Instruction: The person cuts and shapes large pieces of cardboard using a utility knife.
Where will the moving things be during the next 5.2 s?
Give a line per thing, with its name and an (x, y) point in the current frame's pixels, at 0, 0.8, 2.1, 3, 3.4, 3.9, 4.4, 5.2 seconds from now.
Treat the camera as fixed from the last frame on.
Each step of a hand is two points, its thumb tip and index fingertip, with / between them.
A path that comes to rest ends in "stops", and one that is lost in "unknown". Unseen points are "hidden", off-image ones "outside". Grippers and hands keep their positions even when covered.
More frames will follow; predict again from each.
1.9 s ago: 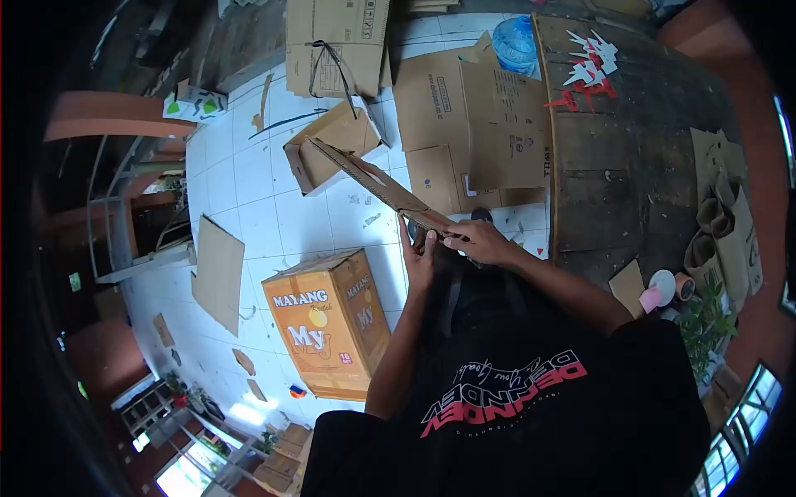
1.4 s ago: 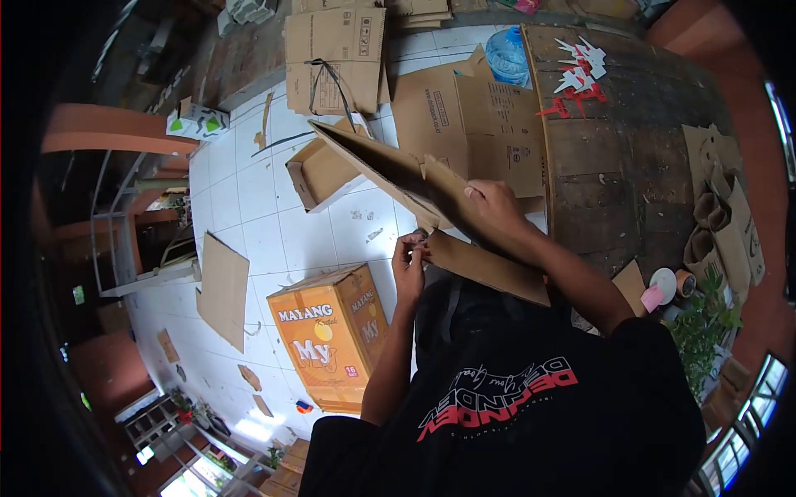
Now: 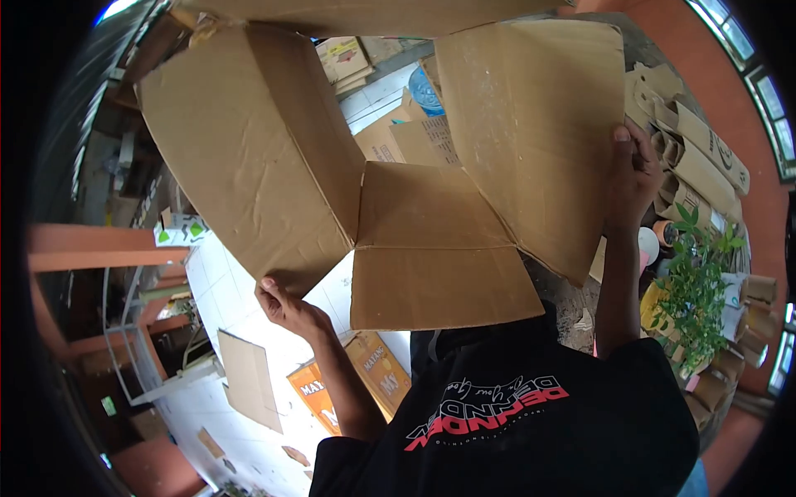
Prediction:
brown cardboard box with red Bounty print: (417, 186) (504, 110) (503, 144) stops
red utility knife: hidden hidden (610, 323) (610, 323) (599, 338) (600, 267) (484, 82) (512, 97)
small pink pad: (636, 263) (636, 263) (615, 320) (642, 246) stops
left hand: (261, 279)/(277, 282) (475, 173)/(399, 133) (466, 200)/(441, 208) (462, 207)/(418, 192) (486, 157)/(466, 139) (487, 125)/(465, 113) stops
right hand: (617, 130)/(616, 118) (618, 155)/(612, 155) (595, 339)/(612, 331) (620, 273)/(640, 263) (591, 356)/(604, 344) (595, 294)/(596, 287) (498, 106)/(491, 99) (537, 131)/(529, 126)

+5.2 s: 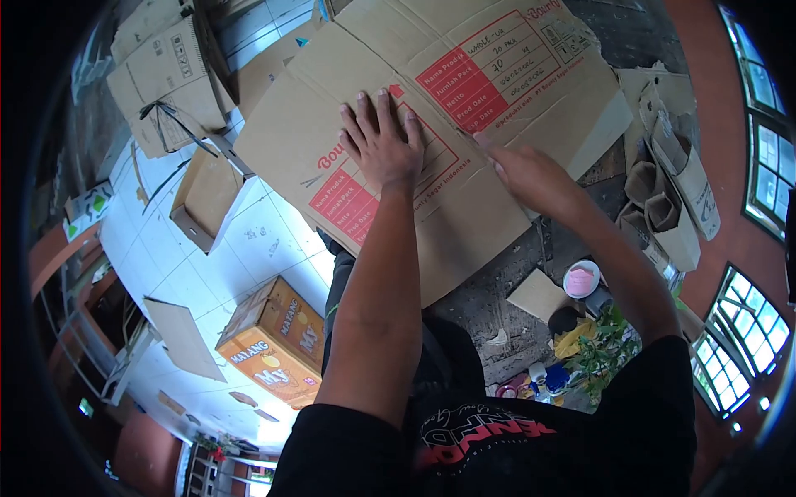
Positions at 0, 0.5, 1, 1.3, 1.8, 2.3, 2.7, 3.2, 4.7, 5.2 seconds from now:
red utility knife: (475, 140) (505, 156) (513, 123) (510, 109) (520, 105) (527, 100) (531, 98) (454, 68) (458, 125) (406, 73)
right hand: (497, 164)/(485, 141) (504, 163)/(499, 164) (522, 137)/(521, 124) (533, 117)/(532, 105) (510, 122)/(526, 121) (512, 120)/(525, 121) (514, 117)/(530, 121) (450, 104)/(448, 88) (487, 139)/(477, 110) (444, 96)/(430, 69)

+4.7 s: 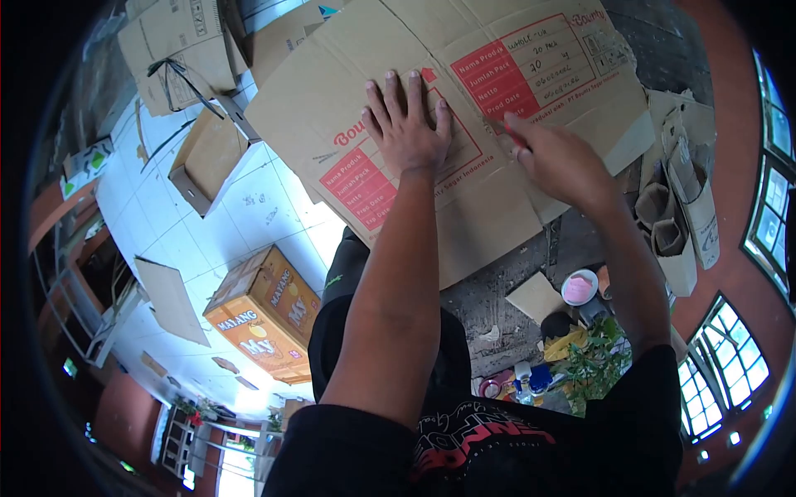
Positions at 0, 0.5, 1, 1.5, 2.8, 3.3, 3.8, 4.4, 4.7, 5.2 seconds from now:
red utility knife: (507, 130) (463, 66) (478, 93) (523, 153) (493, 94) (456, 70) (451, 65) (522, 177) (574, 166) (578, 192)
right hand: (521, 142)/(513, 110) (482, 90)/(470, 59) (506, 119)/(490, 93) (541, 168)/(525, 132) (515, 123)/(503, 87) (473, 101)/(466, 66) (473, 97)/(462, 63) (543, 211)/(531, 176) (559, 188)/(572, 147) (551, 191)/(577, 190)

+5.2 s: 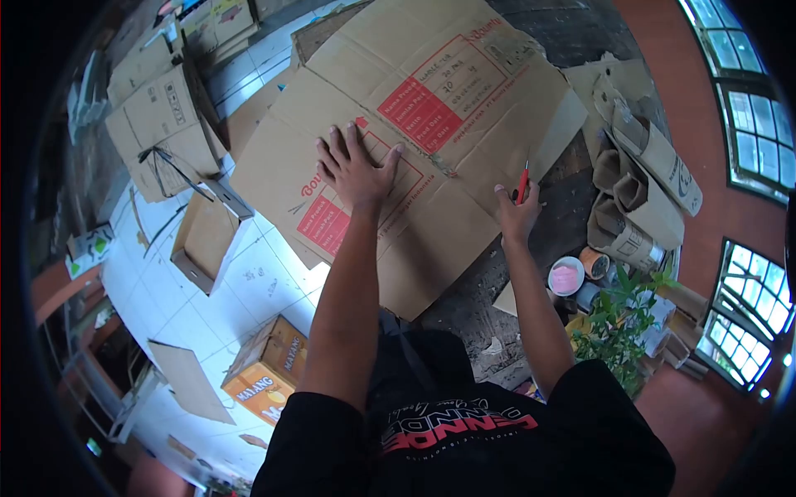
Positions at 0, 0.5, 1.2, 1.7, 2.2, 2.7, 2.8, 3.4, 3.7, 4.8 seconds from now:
red utility knife: (522, 183) (524, 195) (527, 205) (527, 211) (539, 207) (510, 232) (512, 233) (537, 200) (409, 134) (458, 181)
left hand: (403, 150)/(347, 124) (449, 212)/(389, 154) (450, 211)/(386, 154) unknown
right hand: (497, 189)/(523, 182) (497, 198)/(517, 191) (493, 206)/(519, 198) (497, 215)/(516, 208) (509, 206)/(515, 204) (516, 194)/(521, 181) (518, 194)/(523, 180) (525, 205)/(520, 193) (422, 147)/(414, 126) (476, 198)/(469, 184)

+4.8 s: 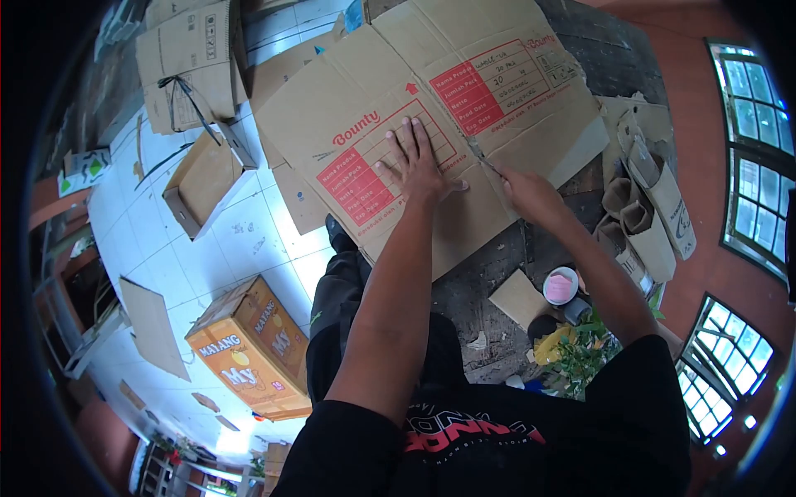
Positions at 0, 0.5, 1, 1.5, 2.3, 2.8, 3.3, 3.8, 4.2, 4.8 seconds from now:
brown cardboard box with red Bounty print: (448, 118) (448, 118) (437, 107) (438, 103) (449, 101) (443, 107) (452, 115) (466, 120) (455, 134) (461, 144)
red utility knife: (490, 166) (475, 74) outside outside (468, 15) (544, 9) (703, 17) outside outside (528, 5)
left hand: (466, 190)/(413, 121) (425, 122)/(373, 82) (426, 118)/(379, 76) (429, 103)/(378, 77) (420, 83)/(369, 75) (421, 81)/(373, 75) (424, 83)/(377, 73) (455, 125)/(445, 86) (450, 153)/(442, 127) (447, 109)/(428, 116)
right hand: (505, 185)/(499, 172) (464, 84)/(472, 81) (396, 2)/outside (426, 25)/outside (462, 33)/(462, 4) (512, 30)/(516, 8) (695, 9)/outside outside/(515, 0) outside outside/(513, 11)

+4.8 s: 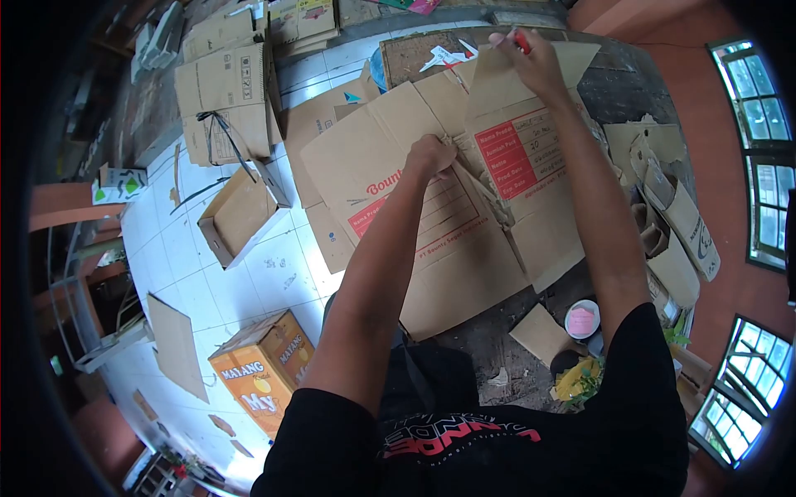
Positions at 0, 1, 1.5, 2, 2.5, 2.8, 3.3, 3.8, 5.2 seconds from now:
red utility knife: (520, 41) (539, 161) (544, 160) (543, 161) (543, 158) (542, 159) (543, 158) (543, 157) (509, 268)
small torn cardboard scrap: hidden hidden hidden hidden (475, 196) (478, 203) (497, 228) (525, 318) (553, 285)
left hand: (461, 149)/(445, 156) (452, 149)/(448, 145) (468, 174)/(447, 173) (502, 210)/(491, 204) (485, 212)/(470, 210) (494, 205)/(492, 208) (490, 235)/(491, 221) (509, 324)/(521, 302) (370, 274)/(363, 266)
right hand: (491, 41)/(509, 49) (517, 158)/(532, 171) (521, 151)/(533, 162) (521, 150)/(528, 163) (522, 151)/(527, 165) (522, 152)/(527, 165) (522, 150)/(526, 162) (523, 152)/(528, 163) (501, 274)/(515, 258)

